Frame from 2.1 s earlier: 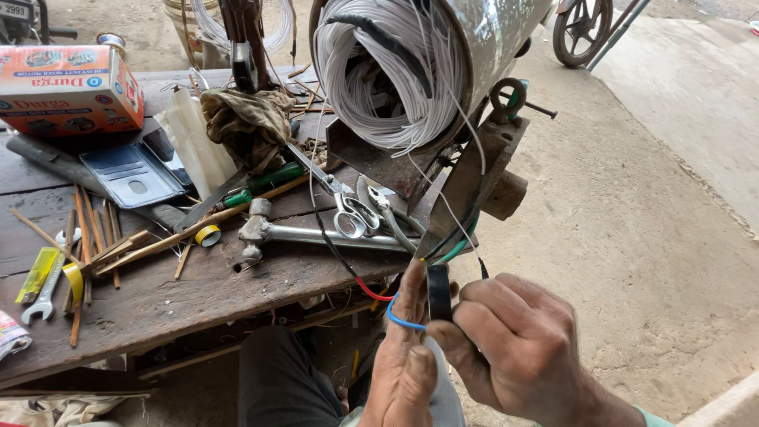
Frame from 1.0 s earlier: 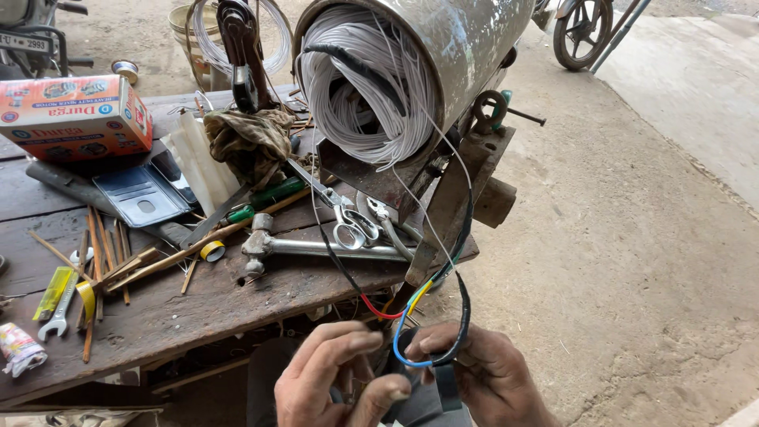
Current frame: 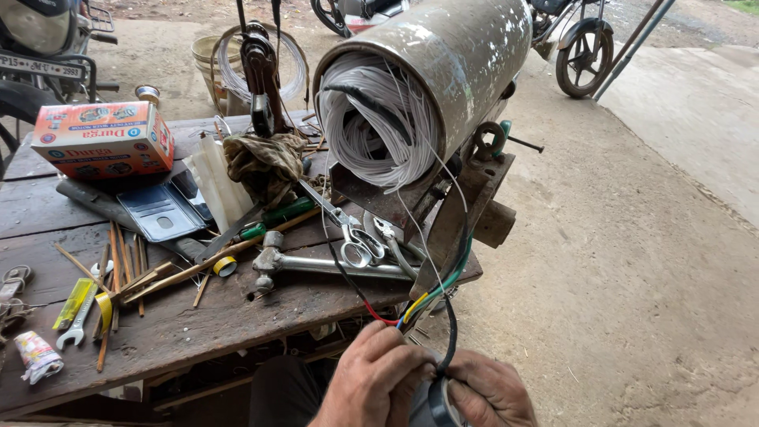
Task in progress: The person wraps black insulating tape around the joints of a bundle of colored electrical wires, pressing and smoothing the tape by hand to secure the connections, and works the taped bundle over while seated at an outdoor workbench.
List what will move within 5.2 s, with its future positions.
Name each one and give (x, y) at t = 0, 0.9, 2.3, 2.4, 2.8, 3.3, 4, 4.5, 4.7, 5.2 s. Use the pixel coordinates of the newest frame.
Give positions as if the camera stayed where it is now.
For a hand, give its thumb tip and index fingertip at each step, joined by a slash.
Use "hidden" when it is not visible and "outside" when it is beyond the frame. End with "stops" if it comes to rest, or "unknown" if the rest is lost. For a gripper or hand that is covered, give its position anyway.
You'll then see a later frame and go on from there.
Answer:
black insulating tape roll: (441, 403) (486, 420) (314, 298) stops
black tape strip with yellow backing: (104, 310) (104, 310) (104, 310) (104, 310) (101, 314) (80, 299) (371, 385) (381, 403) (386, 396) (378, 402)
left hand: (425, 372)/(425, 362) (423, 387)/(415, 364) (208, 301)/(202, 296) (216, 290)/(212, 289) (120, 311)/(85, 318) (90, 299)/(77, 302) (377, 414)/(372, 401) (377, 418)/(374, 400) (347, 395)/(355, 395) (368, 400)/(372, 406)
right hand: (455, 387)/(437, 375) (484, 403)/(466, 375) (311, 304)/(313, 284) (318, 317)/(318, 299) (376, 403)/(367, 383) outside (385, 411)/(376, 383) (396, 395)/(389, 385) (394, 396)/(387, 391) (387, 396)/(384, 388)

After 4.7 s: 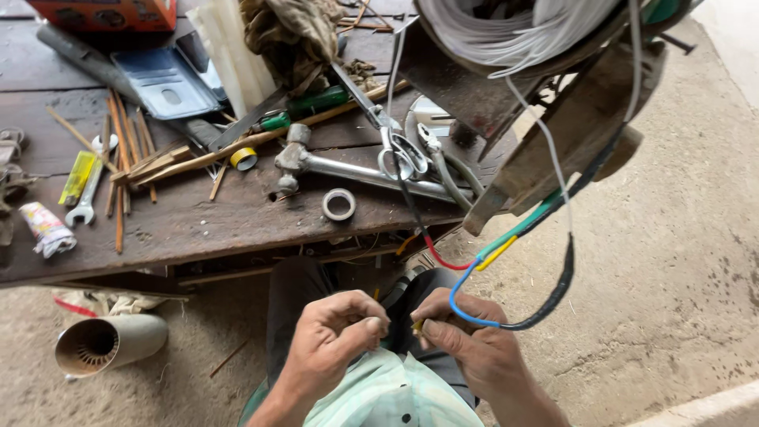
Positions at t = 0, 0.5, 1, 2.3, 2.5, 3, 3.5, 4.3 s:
black tape strip with yellow backing: (417, 327) (406, 331) (402, 325) (399, 308) (396, 309) (402, 301) (416, 298) (420, 299)
left hand: (376, 322)/(384, 323) (399, 330)/(401, 336) (394, 326)/(400, 328) (390, 309)/(399, 312) (388, 310)/(395, 313) (395, 312)/(400, 309) stops
right hand: (428, 331)/(419, 323) (418, 328)/(414, 318) (412, 321)/(410, 308) (407, 307)/(411, 290) (405, 307)/(409, 289) (409, 306)/(413, 271) (405, 310)/(414, 272) (405, 311)/(415, 275)

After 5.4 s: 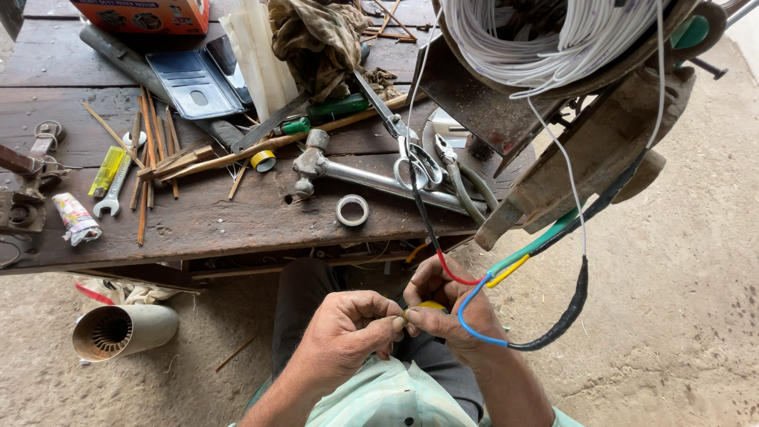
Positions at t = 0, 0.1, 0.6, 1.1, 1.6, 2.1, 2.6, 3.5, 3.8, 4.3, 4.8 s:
black tape strip with yellow backing: (427, 307) (427, 307) (424, 313) (424, 310) (392, 294) (392, 314) (386, 313) (391, 300) (390, 291) (392, 294) (416, 315)
left hand: (400, 320)/(404, 327) (399, 321)/(404, 326) (396, 318)/(398, 320) (391, 321)/(396, 322) (390, 312)/(382, 314) (386, 321)/(378, 317) (382, 320)/(373, 320) (376, 320)/(381, 298) (387, 301)/(383, 293) (362, 297)/(357, 303) (397, 317)/(402, 316)
right hand: (410, 318)/(419, 280) (410, 318)/(419, 282) (404, 320)/(417, 292) (403, 317)/(416, 291) (405, 316)/(402, 304) (400, 325)/(403, 314) (397, 322)/(394, 314) (404, 309)/(399, 307) (401, 292)/(400, 287) (493, 268)/(498, 263) (456, 328)/(450, 307)

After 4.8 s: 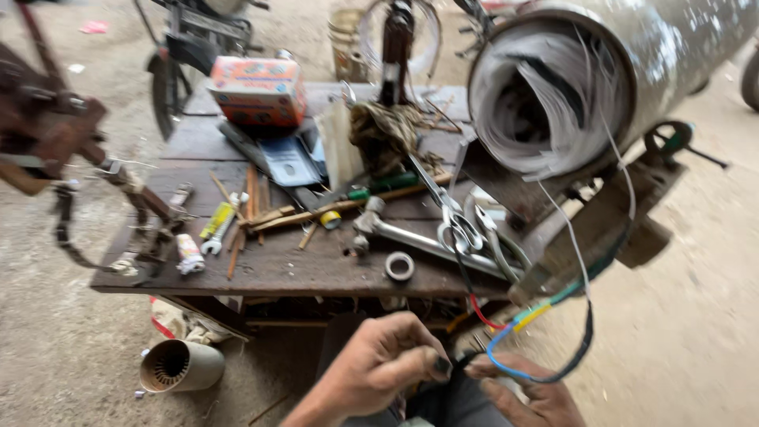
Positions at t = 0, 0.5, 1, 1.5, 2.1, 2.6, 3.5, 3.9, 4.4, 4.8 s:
black tape strip with yellow backing: (451, 365) (443, 378) (472, 308) (510, 211) (530, 199) (468, 187) (515, 175) (555, 239) (594, 251) (568, 271)
bundle of colored wires with taped joints: (527, 317) (527, 317) (527, 317) (529, 318) (526, 305) (525, 311) (568, 323) (583, 329) (567, 317) (573, 338)
left hand: (432, 356)/(436, 357) (436, 382)/(430, 381) (420, 357)/(438, 329) (464, 289)/(480, 268) (460, 285)/(472, 277) (472, 291)/(480, 275) (515, 364)/(521, 324) (515, 333)/(531, 324) (515, 326)/(529, 330) (513, 350)/(515, 315)
right hand: (491, 388)/(486, 367) (448, 403)/(431, 361) (480, 416)/outside (522, 241)/(508, 243) (547, 217)/(541, 210) (481, 202)/(490, 193) (525, 188)/(520, 182) (571, 254)/(551, 252) (606, 272)/(591, 267) (583, 297)/(567, 281)

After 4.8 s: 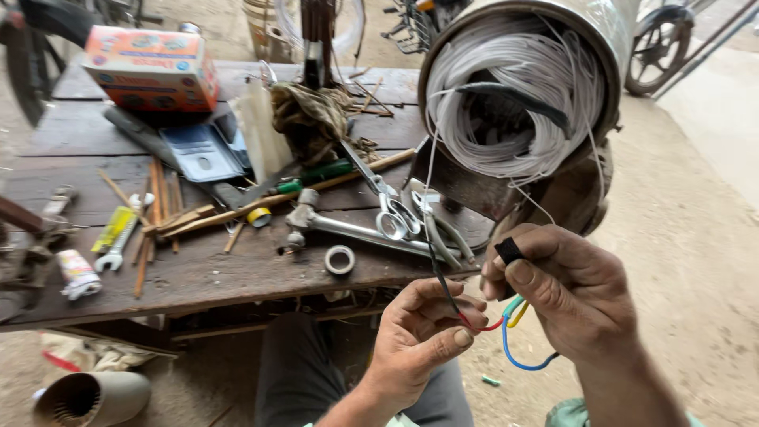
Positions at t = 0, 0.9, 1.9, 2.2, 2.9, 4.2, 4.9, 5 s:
black tape strip with yellow backing: (508, 251) (463, 308) (469, 341) (469, 338) hidden (449, 319) (462, 318) (460, 315)
bundle of colored wires with taped joints: (512, 312) (486, 326) (486, 312) (480, 310) (465, 325) (484, 310) (479, 327) (475, 326)
left hand: (461, 332)/(461, 297) (436, 298)/(457, 304) (451, 322)/(466, 319) (444, 322)/(444, 309) (453, 324)/(440, 301) (440, 324)/(454, 299) (443, 319)/(448, 302) (445, 321)/(445, 306)
right hand: (523, 275)/(507, 261) (467, 319)/(467, 315) (480, 359)/(488, 349) (479, 404)/(484, 391) (435, 296)/(444, 285) (466, 320)/(453, 264) (486, 323)/(464, 284) (488, 333)/(473, 292)

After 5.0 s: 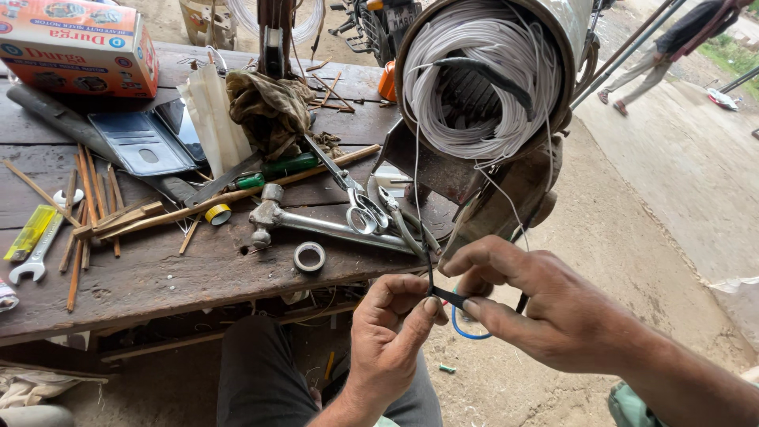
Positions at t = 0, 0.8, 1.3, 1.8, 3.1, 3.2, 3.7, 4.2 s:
black tape strip with yellow backing: (448, 297) (441, 290) (437, 285) (445, 285) (428, 278) (430, 279) (426, 276) hidden
bundle of colored wires with taped joints: (458, 308) (450, 295) (464, 291) (453, 297) (458, 292) (459, 287) (449, 297) (450, 285)
left hand: (430, 305)/(427, 291) (434, 295)/(432, 285) (425, 299)/(435, 276) (424, 299)/(421, 278) (419, 295)/(428, 275) (413, 295)/(422, 274) (419, 295)/(425, 272) (432, 290)/(417, 284)
right hand: (475, 311)/(459, 274) (401, 263)/(392, 236) (450, 314)/(433, 256) (462, 303)/(442, 251) (444, 305)/(430, 263) (434, 307)/(433, 254) (458, 298)/(439, 277) (420, 238)/(416, 233)

